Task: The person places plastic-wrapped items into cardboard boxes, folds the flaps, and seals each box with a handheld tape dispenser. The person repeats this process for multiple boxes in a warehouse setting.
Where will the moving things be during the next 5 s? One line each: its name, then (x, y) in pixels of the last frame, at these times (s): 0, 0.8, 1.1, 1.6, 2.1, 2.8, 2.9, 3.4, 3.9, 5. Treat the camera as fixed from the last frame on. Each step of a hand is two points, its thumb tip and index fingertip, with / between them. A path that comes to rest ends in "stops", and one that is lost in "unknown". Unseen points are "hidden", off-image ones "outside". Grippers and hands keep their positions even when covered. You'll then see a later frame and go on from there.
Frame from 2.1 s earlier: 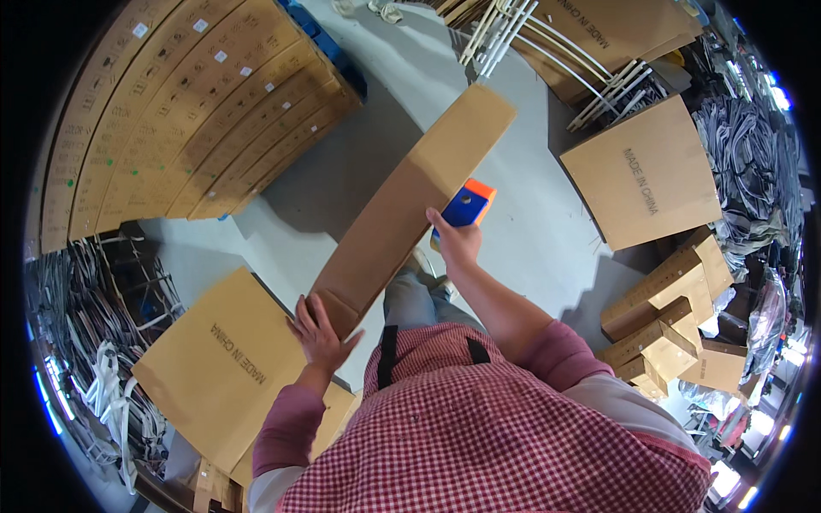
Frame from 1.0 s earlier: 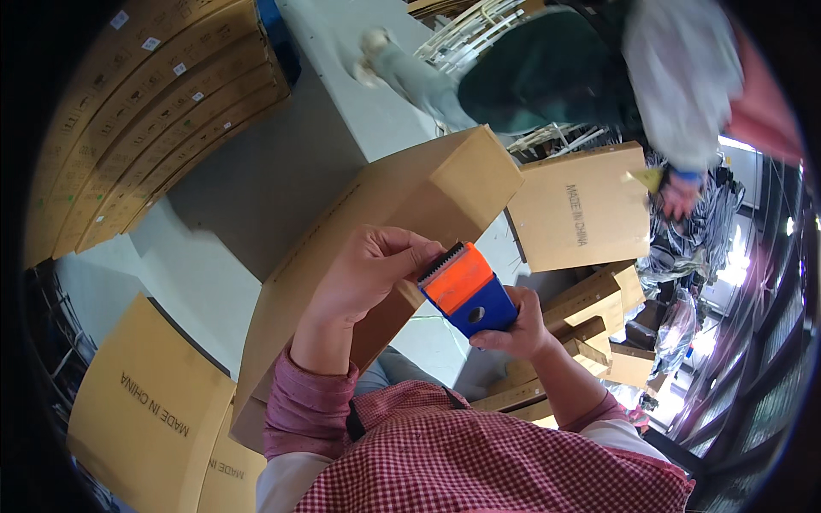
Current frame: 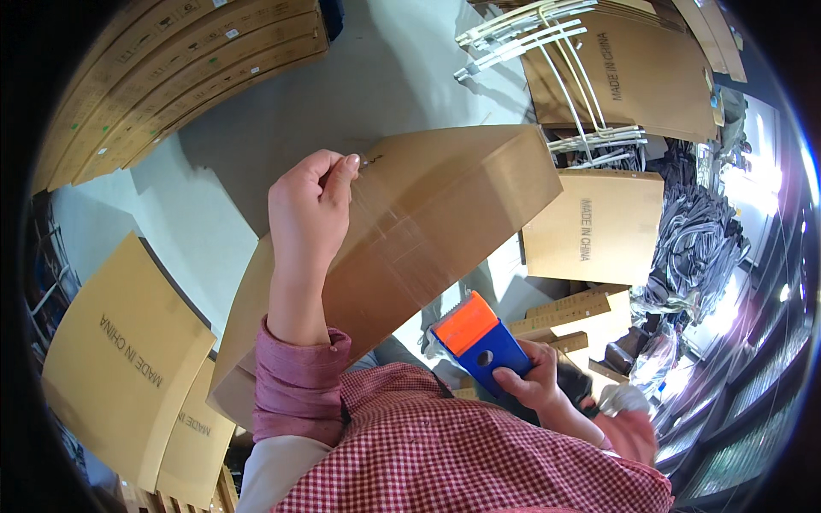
flat brown cardboard box: (398, 250) (396, 247) (397, 250) (404, 243) (413, 232) (408, 236) (408, 231) (405, 227) (407, 222) (471, 200)
blue and orange tape dispenser: (481, 344) (443, 324) (444, 328) (446, 339) (410, 303) (429, 316) (401, 287) (409, 255) (461, 217) (528, 195)
left hand: (349, 158)/(344, 178) (358, 205)/(354, 212) (367, 224)/(359, 219) (377, 196)/(361, 182) (354, 305)/(298, 244) (333, 298)/(285, 236) (334, 301)/(284, 242) (347, 302)/(296, 252) (410, 295)/(372, 223) (491, 135)/(501, 151)
right hand: (493, 375)/(494, 363) (451, 346)/(452, 334) (451, 352)/(452, 342) (452, 359)/(456, 348) (422, 327)/(426, 316) (429, 326)/(434, 324) (404, 293)/(404, 292) (388, 253)/(386, 261) (457, 196)/(452, 194) (554, 206)/(530, 218)

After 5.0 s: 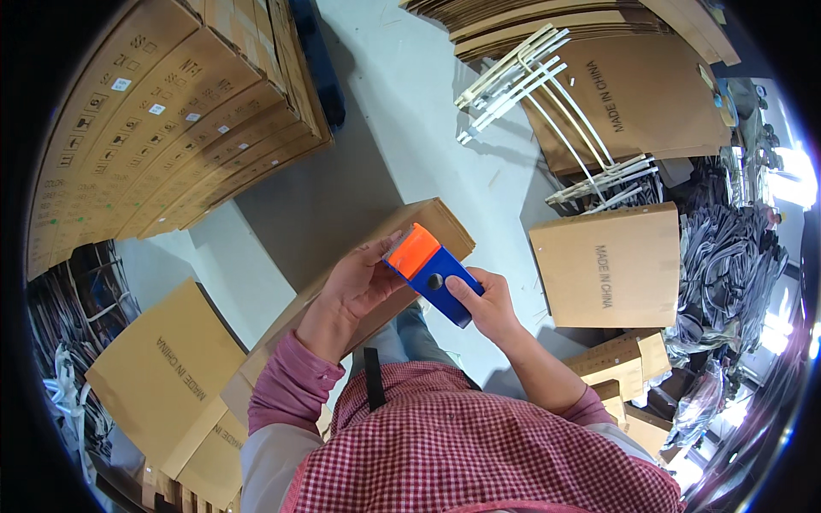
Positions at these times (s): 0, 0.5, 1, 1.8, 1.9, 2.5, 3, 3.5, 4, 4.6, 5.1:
flat brown cardboard box: (346, 289) (368, 279) (368, 279) (398, 290) (403, 286) (373, 293) (378, 302) (352, 298) (369, 320) (338, 327) (342, 350)
blue and orange tape dispenser: (431, 272) (424, 277) (454, 322) (464, 333) (464, 334) (449, 317) (427, 292) (457, 232) (484, 178) (437, 197) (441, 201)
left hand: (391, 230)/(409, 238) (382, 216)/(392, 228) (354, 187)/(355, 195) (411, 237)/(405, 219) (405, 237)/(386, 224) (366, 312)/(343, 255) (374, 313)/(348, 260) (411, 311)/(357, 260) (462, 275)/(438, 230) (380, 215)/(386, 205) (384, 222)/(407, 207)
right hand: (447, 279)/(444, 289) (441, 301)/(448, 304) (465, 338)/(476, 342) (470, 346)/(481, 350) (469, 343)/(478, 349) (460, 329)/(461, 325) (431, 288)/(437, 300) (395, 257)/(391, 266) (488, 180)/(492, 190) (443, 195)/(452, 193) (446, 194)/(451, 196)

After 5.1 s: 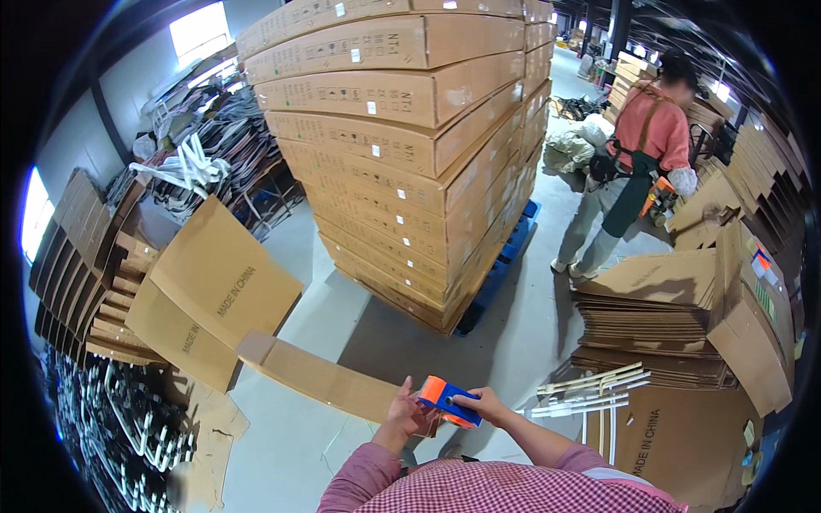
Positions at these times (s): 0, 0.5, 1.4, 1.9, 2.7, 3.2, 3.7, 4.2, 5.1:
flat brown cardboard box: (331, 382) (331, 382) (351, 390) (369, 385) (366, 382) (371, 402) (369, 395) (347, 398) (331, 422)
blue and orange tape dispenser: (449, 401) (455, 407) (468, 424) (502, 435) (458, 414) (465, 440) (447, 477) outside (328, 481)
left hand: (415, 381)/(432, 388) (404, 394)/(403, 400) (372, 401)/(359, 398) (415, 401)/(413, 382) (423, 423)/(415, 390) (302, 377)/(312, 356) (276, 361)/(289, 332) (273, 374)/(294, 338) (274, 418)/(289, 388)
right hand: (453, 399)/(456, 407) (462, 407)/(470, 412) (473, 425)/(482, 426) (501, 435)/(514, 437) (452, 413)/(450, 424) (461, 436)/(457, 448) (446, 477)/(442, 486) outside (324, 481)/(325, 489)

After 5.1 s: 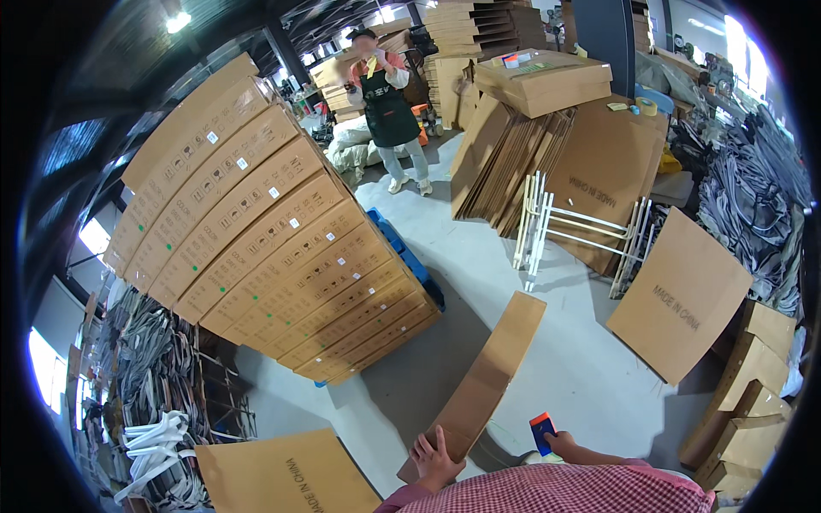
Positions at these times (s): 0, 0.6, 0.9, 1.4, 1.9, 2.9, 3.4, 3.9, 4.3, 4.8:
flat brown cardboard box: (485, 382) (479, 379) (480, 377) (467, 381) (469, 374) (436, 384) (436, 384) (467, 398) (442, 382) (455, 379)
blue and orange tape dispenser: (544, 433) (516, 463) (523, 453) (524, 430) (447, 425) (425, 435) (464, 461) (474, 465) (454, 457) (478, 467)
left hand: (463, 461)/(437, 427) (457, 455)/(436, 419) (458, 453)/(437, 416) (436, 461)/(408, 425) (424, 450)/(403, 424) (392, 409)/(394, 420) (378, 403)/(375, 414) (419, 428)/(415, 427) (423, 466)/(384, 433) (412, 464)/(379, 435)
right hand: (544, 435)/(552, 442) (518, 462)/(518, 472) (523, 454)/(524, 462) (532, 427)/(529, 435) (459, 418)/(457, 430) (432, 437)/(446, 445) (466, 465)/(479, 468) (474, 468)/(484, 472) (456, 458)/(469, 460) (478, 470)/(494, 475)

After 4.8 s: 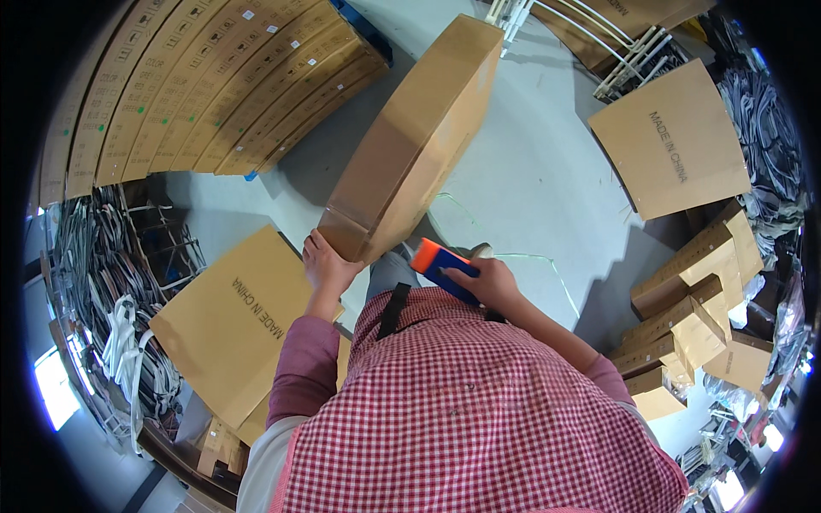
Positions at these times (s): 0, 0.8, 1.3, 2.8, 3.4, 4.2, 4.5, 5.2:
flat brown cardboard box: (413, 141) (421, 137) (443, 145) (483, 154) (504, 179) (504, 179) (504, 190) (510, 206)
blue and orange tape dispenser: (445, 269) (452, 251) (455, 243) (566, 308) (534, 320) (504, 331) (497, 346) (499, 373)
left hand: (361, 264)/(315, 231) (369, 269)/(323, 237) (365, 184)/(391, 201) (507, 313)/(502, 307) (534, 265)/(536, 284) (500, 263)/(497, 265) (497, 243)/(499, 231) (520, 264)/(522, 254)
right hand: (447, 274)/(465, 279) (398, 227)/(409, 232) (449, 224)/(458, 235) (575, 315)/(566, 304) (543, 332)/(530, 337) (512, 345)/(504, 340) (502, 359)/(503, 349) (499, 377)/(498, 375)

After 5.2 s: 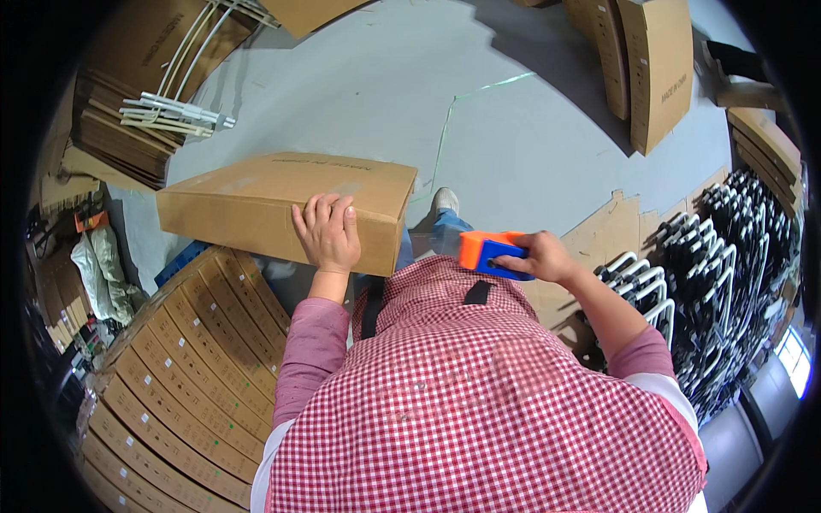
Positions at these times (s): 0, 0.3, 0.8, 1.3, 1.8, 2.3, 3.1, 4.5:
flat brown cardboard box: (293, 212) (298, 211) (278, 206) (284, 204) (243, 181) (235, 138) outside outside
blue and orange tape dispenser: (494, 254) (425, 236) (414, 233) (427, 224) (264, 92) (363, 14) outside hidden
left hand: (352, 209)/(348, 198) (349, 210)/(348, 201) (356, 216)/(352, 205) (207, 203)/(189, 197) (150, 231)/(169, 231) (166, 231)/(183, 228) (157, 48)/(169, 49) (369, 284)/(380, 281)
right hand: (492, 261)/(503, 250) (432, 245)/(453, 248) (407, 237)/(424, 239) (407, 229)/(423, 239) (242, 121)/(262, 114) (340, 31)/(363, 33) outside (242, 301)/(245, 302)

